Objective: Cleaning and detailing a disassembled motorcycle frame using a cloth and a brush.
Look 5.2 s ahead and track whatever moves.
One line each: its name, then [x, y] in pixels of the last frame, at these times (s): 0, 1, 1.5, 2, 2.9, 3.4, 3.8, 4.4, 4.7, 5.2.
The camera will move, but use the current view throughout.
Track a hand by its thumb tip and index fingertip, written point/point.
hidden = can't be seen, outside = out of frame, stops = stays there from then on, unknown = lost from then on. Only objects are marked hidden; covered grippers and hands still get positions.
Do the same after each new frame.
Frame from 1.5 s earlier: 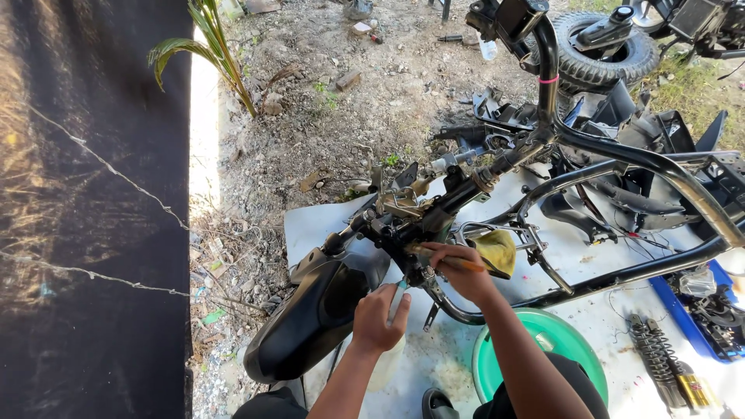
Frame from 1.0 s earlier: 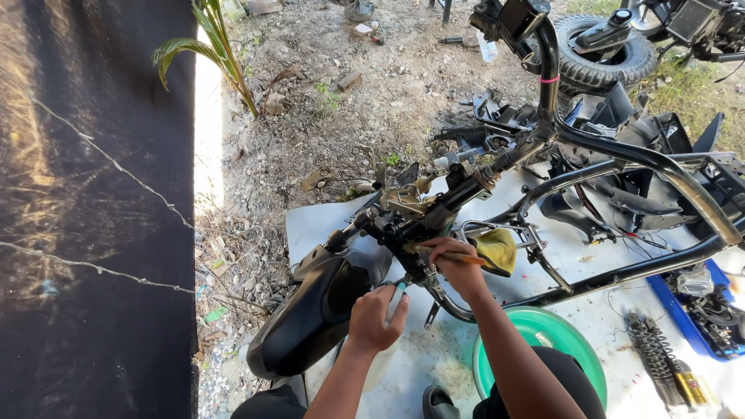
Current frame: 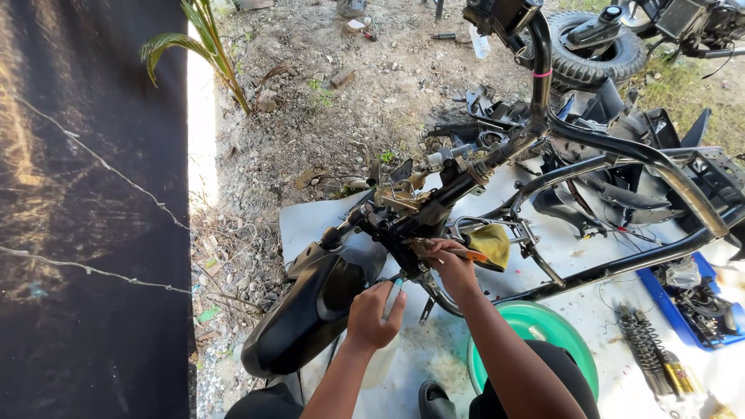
paintbrush with orange handle: [451, 250] [424, 283] [457, 280] [438, 304] [437, 295] [427, 308] [437, 297] [451, 280] [445, 272] [427, 268]
spray bottle with teal nozzle: [389, 310] [375, 311] [394, 330] [397, 328] [402, 327] [398, 333] [396, 331] [392, 336] [390, 336] [387, 333]
left hand: [402, 293]/[396, 298] [388, 292]/[383, 297] [409, 315]/[402, 318] [412, 313]/[408, 312] [417, 312]/[407, 316] [413, 319]/[402, 322] [411, 318]/[403, 319] [407, 321]/[402, 319] [405, 321]/[400, 323] [402, 315]/[395, 319]
right hand: [434, 252]/[437, 250] [422, 297]/[419, 295] [451, 279]/[450, 274] [435, 308]/[429, 303] [430, 294]/[427, 291] [423, 312]/[417, 307] [434, 299]/[431, 295] [454, 277]/[457, 272] [440, 271]/[441, 265] [418, 271]/[413, 264]

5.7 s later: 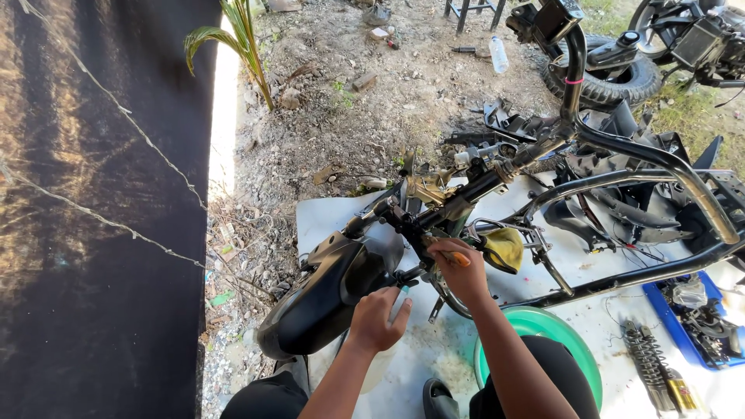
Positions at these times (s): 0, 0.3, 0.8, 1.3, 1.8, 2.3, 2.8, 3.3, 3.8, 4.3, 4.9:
paintbrush with orange handle: [443, 253] [429, 242] [419, 257] [401, 269] [411, 254] [419, 243] [413, 251] [412, 248] [439, 254] [446, 253] [453, 263]
right hand: [434, 253]/[432, 248] [420, 244]/[416, 239] [422, 261]/[409, 252] [406, 271]/[400, 266] [408, 251]/[395, 246] [411, 240]/[410, 235] [403, 246]/[403, 241] [404, 247]/[402, 242] [427, 255]/[425, 249] [438, 260]/[436, 254] [445, 270]/[440, 265]

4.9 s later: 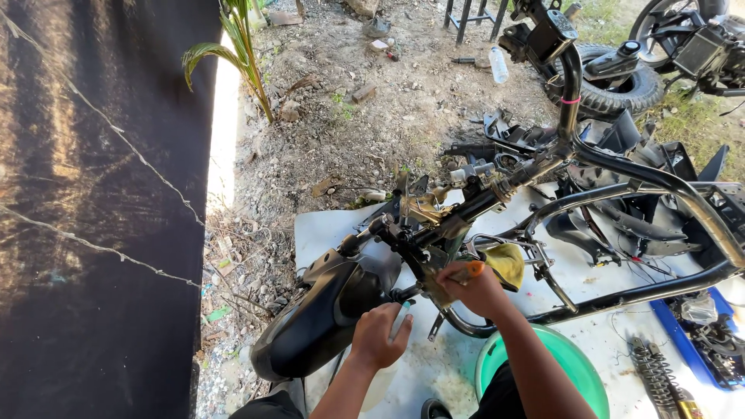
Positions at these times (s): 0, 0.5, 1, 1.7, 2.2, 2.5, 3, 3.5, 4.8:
paintbrush with orange handle: [455, 277] [451, 269] [440, 271] [453, 260] [430, 274] [452, 266] [427, 265] [434, 270] [412, 278]
spray bottle with teal nozzle: [395, 329] [402, 325] [392, 324] [387, 326] [376, 329] [357, 333] [359, 347] [358, 367] outside
left hand: [410, 316]/[403, 319] [416, 313]/[409, 317] [407, 310]/[403, 311] [402, 312]/[395, 313] [390, 311]/[386, 316] [371, 314]/[365, 321] [373, 330]/[365, 336] [369, 341]/[364, 354] [375, 411]/[365, 401]
right hand: [446, 285]/[442, 280] [442, 272]/[434, 267] [437, 280]/[430, 274] [448, 266]/[441, 261] [430, 282]/[422, 277] [439, 269]/[437, 264] [414, 261]/[415, 249] [421, 267]/[421, 254] [415, 274]/[411, 268]

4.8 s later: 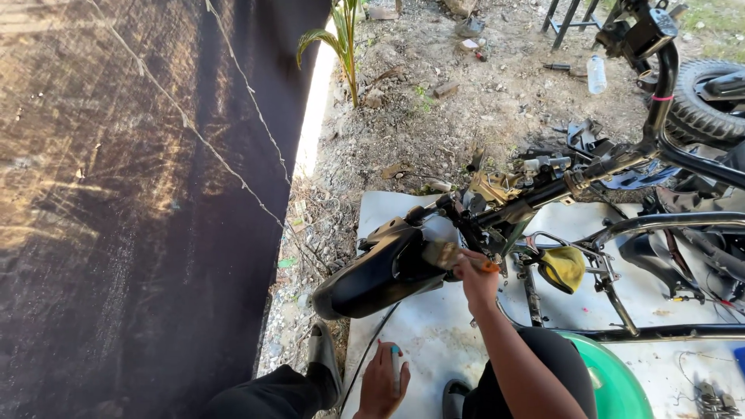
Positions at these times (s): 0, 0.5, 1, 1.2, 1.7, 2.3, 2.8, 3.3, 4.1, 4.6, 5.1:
paintbrush with orange handle: [459, 258] [436, 281] [420, 275] [461, 256] [443, 258] [433, 257] [432, 232] [403, 248] [398, 231] [367, 302] [369, 283]
spray bottle with teal nozzle: [396, 375] [375, 348] [338, 344] [341, 343] [349, 340] [355, 337] [352, 323] [330, 313] [334, 311] [326, 313] [325, 317]
left hand: [405, 364]/[398, 355] [387, 337]/[379, 326] [348, 327]/[343, 323] [352, 325]/[348, 321] [358, 322]/[355, 326] [363, 320]/[360, 317] [363, 306]/[362, 309] [340, 293]/[340, 297] [342, 293]/[342, 292] [333, 295]/[331, 295] [332, 298]/[329, 297]
right hand: [462, 255]/[459, 250] [435, 279]/[433, 274] [416, 275]/[413, 269] [464, 249]/[462, 247] [446, 256]/[444, 251] [432, 255]/[429, 248] [426, 235]/[421, 227] [398, 261]/[394, 257] [395, 233]/[393, 229] [372, 307]/[369, 305] [367, 307]/[363, 303]

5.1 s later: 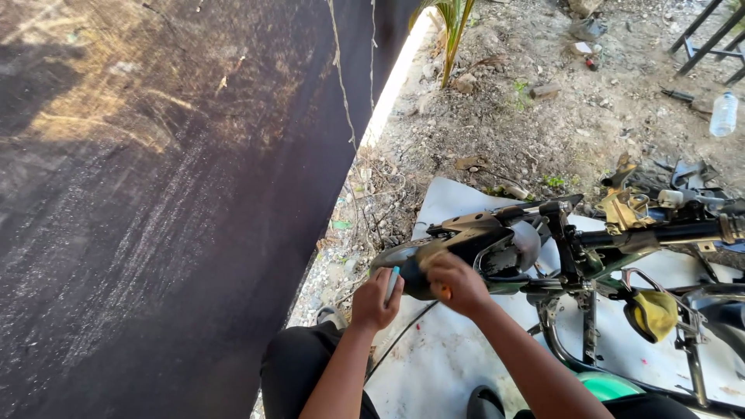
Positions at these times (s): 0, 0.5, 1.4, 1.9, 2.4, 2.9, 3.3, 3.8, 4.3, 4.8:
paintbrush with orange handle: [438, 274] [456, 312] [490, 314] [471, 311] [481, 313] [482, 312] [478, 324] [503, 309] [481, 304] [452, 283]
spray bottle with teal nozzle: [388, 294] [393, 301] [413, 339] [417, 346] [432, 353] [435, 344] [435, 339] [435, 342] [424, 333] [416, 327]
left hand: [400, 278]/[394, 276] [405, 286]/[402, 287] [429, 323]/[420, 322] [433, 333]/[427, 330] [449, 338]/[440, 338] [450, 330]/[443, 330] [451, 324]/[443, 325] [451, 329]/[443, 328] [438, 318]/[431, 322] [429, 310]/[422, 314]
right hand: [430, 296]/[427, 292] [459, 319]/[454, 307] [477, 323]/[474, 312] [464, 321]/[462, 311] [476, 330]/[473, 319] [476, 325]/[475, 314] [477, 324]/[478, 315] [497, 315]/[499, 307] [493, 302]/[488, 295] [458, 269]/[455, 269]

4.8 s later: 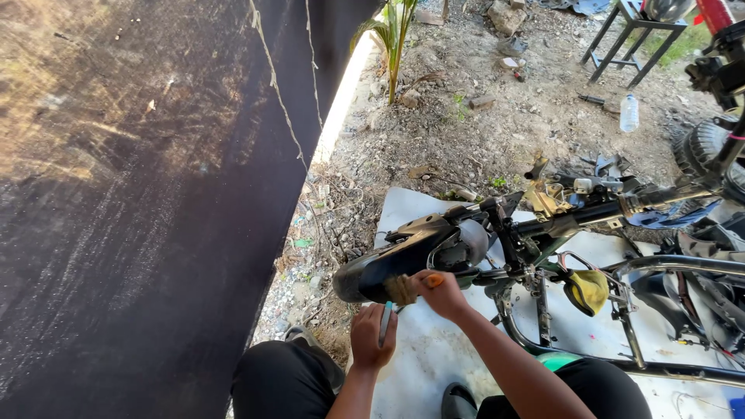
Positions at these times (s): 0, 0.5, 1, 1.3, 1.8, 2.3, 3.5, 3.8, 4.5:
paintbrush with orange handle: [414, 285] [391, 287] [378, 284] [381, 273] [396, 315] [467, 289] [391, 256] [447, 199] [437, 226]
spray bottle with teal nozzle: [383, 329] [362, 329] [361, 330] [359, 329] [362, 331] [366, 331] [368, 329] [371, 328] [373, 332]
left hand: [394, 312]/[388, 316] [367, 313]/[363, 310] [364, 310]/[362, 314] [363, 310]/[362, 313] [366, 312]/[363, 311] [372, 313]/[369, 312] [375, 311]/[373, 307] [377, 311]/[376, 311] [380, 314]/[379, 315]
right hand: [419, 271]/[416, 272] [387, 287]/[387, 282] [374, 278]/[377, 278] [375, 271]/[377, 269] [399, 323]/[394, 313] [468, 286]/[469, 281] [392, 247]/[396, 253] [443, 195]/[445, 207] [432, 221]/[432, 229]

